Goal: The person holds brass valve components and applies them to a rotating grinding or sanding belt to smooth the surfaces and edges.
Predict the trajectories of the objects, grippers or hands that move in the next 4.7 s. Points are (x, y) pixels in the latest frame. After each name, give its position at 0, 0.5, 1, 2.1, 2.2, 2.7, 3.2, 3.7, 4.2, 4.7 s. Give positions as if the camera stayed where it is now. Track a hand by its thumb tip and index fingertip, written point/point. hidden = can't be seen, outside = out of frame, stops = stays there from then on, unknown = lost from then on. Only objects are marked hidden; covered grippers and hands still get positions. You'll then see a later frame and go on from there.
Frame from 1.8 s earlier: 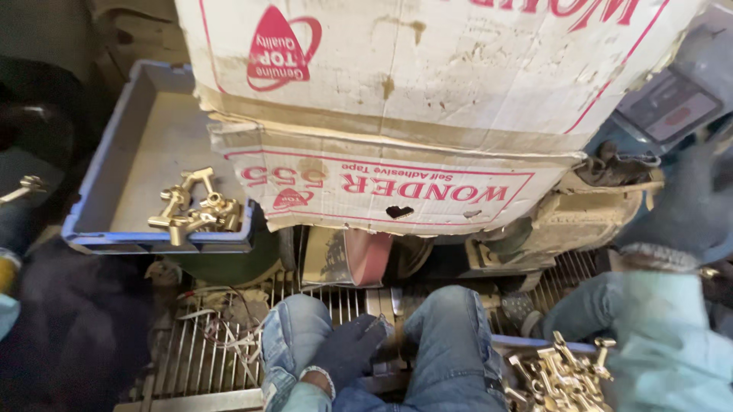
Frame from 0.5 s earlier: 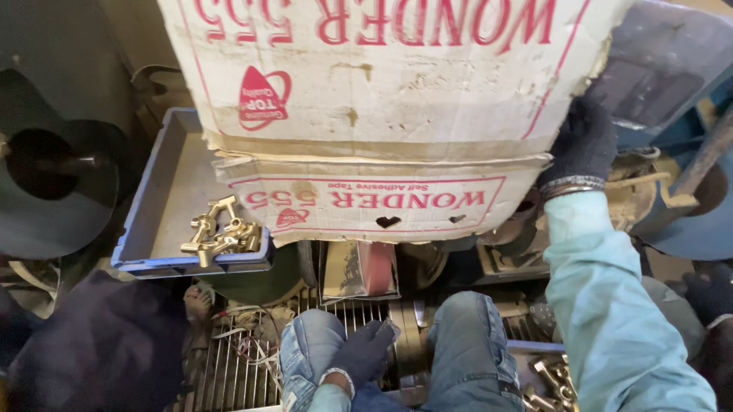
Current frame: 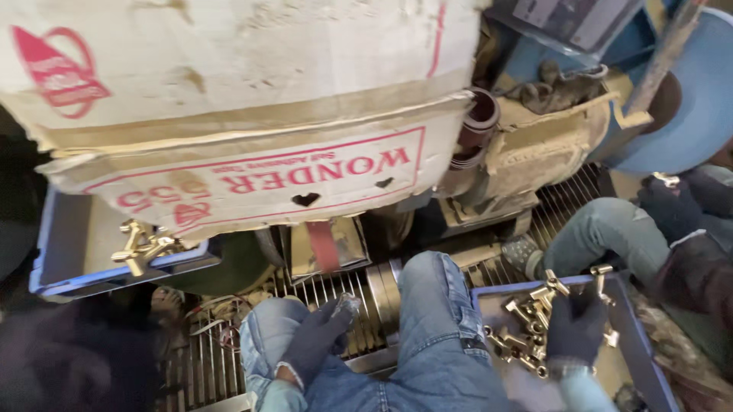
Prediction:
cross-shaped brass valve body: hidden hidden hidden (435, 307) (403, 307) (366, 323) (413, 396) (353, 304) (352, 287) (358, 285)
left hand: (348, 311)/(356, 308) (356, 319)/(359, 316) (353, 318)/(358, 317) (371, 361)/(359, 326) (385, 375)/(358, 327) (358, 373)/(343, 333) (375, 397)/(378, 360) (307, 301)/(317, 315) (307, 282)/(318, 290) (331, 282)/(346, 284)
right hand: (559, 295)/(579, 290) (506, 365)/(512, 335) (511, 359)/(516, 348) (451, 294)/(443, 265) (448, 268)/(416, 263) (413, 306)/(388, 294) (416, 365)/(395, 340) (402, 294)/(388, 294) (392, 279)/(380, 274) (376, 286)/(378, 281)

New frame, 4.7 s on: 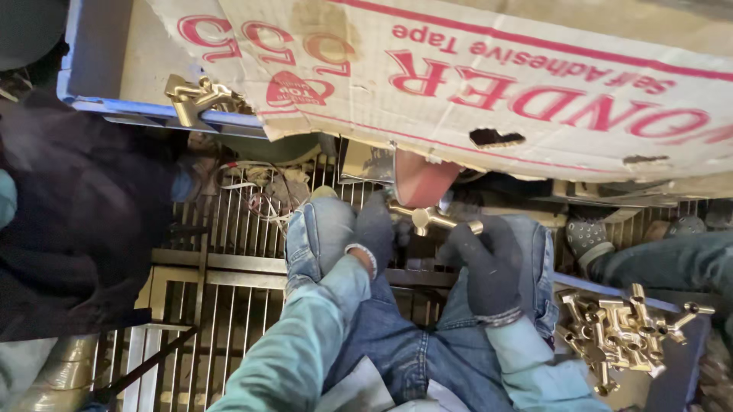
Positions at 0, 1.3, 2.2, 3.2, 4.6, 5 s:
cross-shaped brass valve body: (425, 217) (391, 212) (428, 236) (419, 201) (393, 210) (392, 207)
left hand: (387, 197)/(403, 205) (360, 218)/(355, 213) (379, 223)/(381, 209) (371, 176)/(383, 195) (352, 205)/(351, 200) (355, 183)/(362, 193)
right hand: (459, 234)/(462, 227) (404, 236)/(395, 230) (474, 239)/(459, 235) (451, 225)/(445, 202) (414, 222)/(412, 214) (406, 166)/(415, 155)

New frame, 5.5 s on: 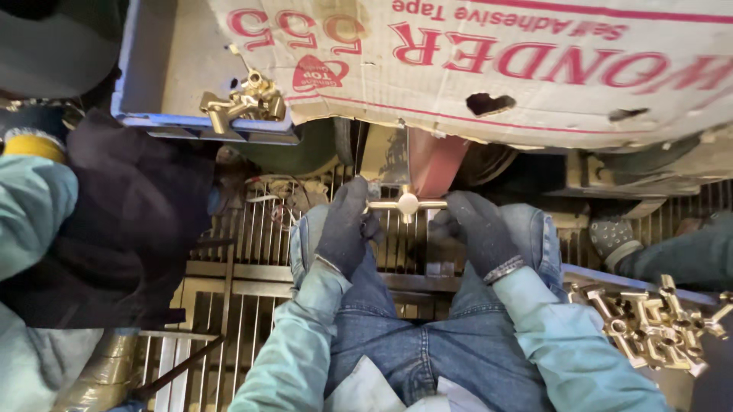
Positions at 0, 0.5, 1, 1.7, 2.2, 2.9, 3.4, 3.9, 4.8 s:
cross-shaped brass valve body: (408, 204) (444, 299) (437, 214) (435, 203) (444, 206) (424, 224) (407, 207) (402, 209) (465, 269)
left hand: (358, 181)/(369, 194) (405, 287)/(407, 249) (397, 205)/(407, 204) (388, 180)/(401, 191) (402, 187)/(407, 196) (384, 229)/(378, 207) (372, 201)/(372, 198) (363, 184)/(374, 201) (416, 266)/(407, 231)
right hand: (455, 204)/(442, 209) (451, 340)/(440, 317) (486, 216)/(471, 219) (479, 195)/(471, 202) (470, 230)/(477, 199) (460, 228)/(451, 211) (437, 223)/(435, 216) (441, 209)/(437, 224) (457, 297)/(467, 265)

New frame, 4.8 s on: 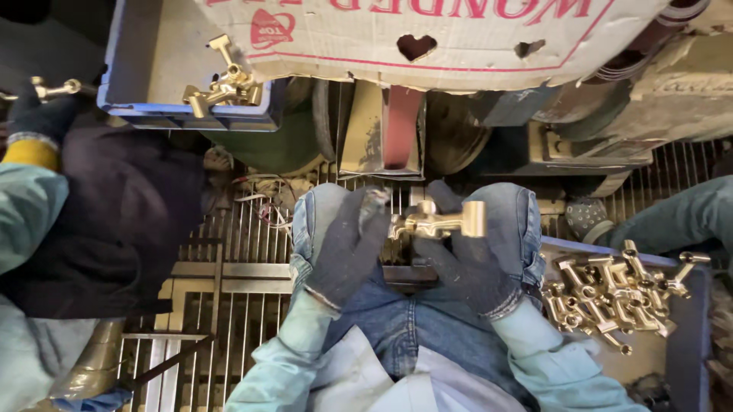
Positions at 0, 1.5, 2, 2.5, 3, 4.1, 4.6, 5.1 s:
cross-shaped brass valve body: (428, 222) (413, 192) (426, 222) (399, 189) (401, 194) (355, 208) hidden hidden
left hand: (383, 220)/(375, 191) (399, 193)/(399, 197) (383, 185)/(395, 195) (368, 176)/(374, 176) (370, 194)/(370, 176) (328, 200)/(323, 186) (272, 174)/(267, 173) (266, 173)/(266, 172)
right hand: (424, 251)/(428, 216) (422, 177)/(411, 181) (441, 238)/(434, 204) (420, 202)/(423, 189) (428, 200)/(426, 193) (522, 229)/(534, 205) (671, 316)/(697, 316) (676, 274)/(686, 276)

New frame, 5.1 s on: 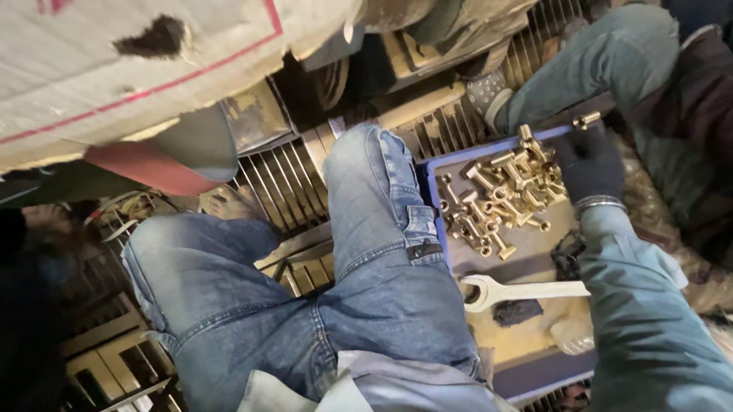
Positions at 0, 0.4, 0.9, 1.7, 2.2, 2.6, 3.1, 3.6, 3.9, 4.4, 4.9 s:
cross-shaped brass valve body: (559, 147) (552, 147) (358, 296) (251, 198) (262, 184) (267, 192) (206, 204) (215, 209) (218, 235) (251, 183) (270, 161)
left hand: (16, 269)/(21, 262) (62, 265)/(72, 251) (292, 312)/(292, 282) (175, 209)/(190, 202) (239, 176)/(258, 174) (251, 218)/(254, 199) (165, 229)/(174, 232) (213, 218)/(184, 221) (141, 271)/(137, 252) (204, 183)/(224, 176) (191, 168)/(219, 181)
right hand: (556, 146)/(565, 144) (539, 148)/(553, 140) (361, 276)/(359, 240) (306, 173)/(291, 168) (275, 191)/(286, 181) (299, 178)/(301, 171) (233, 211)/(215, 193) (215, 213)/(227, 211) (286, 197)/(276, 196) (295, 167)/(296, 171) (304, 174)/(306, 158)

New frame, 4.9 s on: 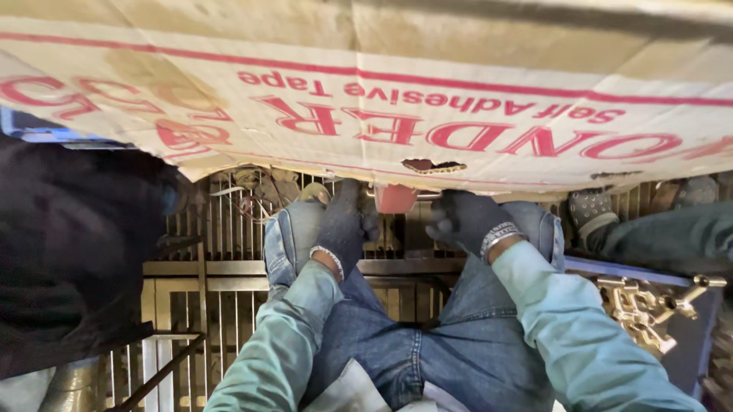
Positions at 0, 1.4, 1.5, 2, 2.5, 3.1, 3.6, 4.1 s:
cross-shaped brass valve body: (412, 197) (376, 212) (373, 211) (374, 197) (373, 204) (440, 307) (404, 212) (407, 207)
left hand: (352, 178)/(366, 197) (334, 213)/(334, 207) (331, 207)/(331, 200) (329, 174)/(344, 189) (325, 187)/(337, 189) (376, 318)/(368, 256) (350, 187)/(372, 197) (359, 195)/(373, 200)
right hand: (434, 218)/(437, 204) (400, 214)/(399, 206) (396, 212)/(398, 203) (377, 173)/(384, 167) (423, 198)/(410, 209) (420, 343)/(417, 314) (456, 223)/(447, 224) (455, 203)/(448, 208)

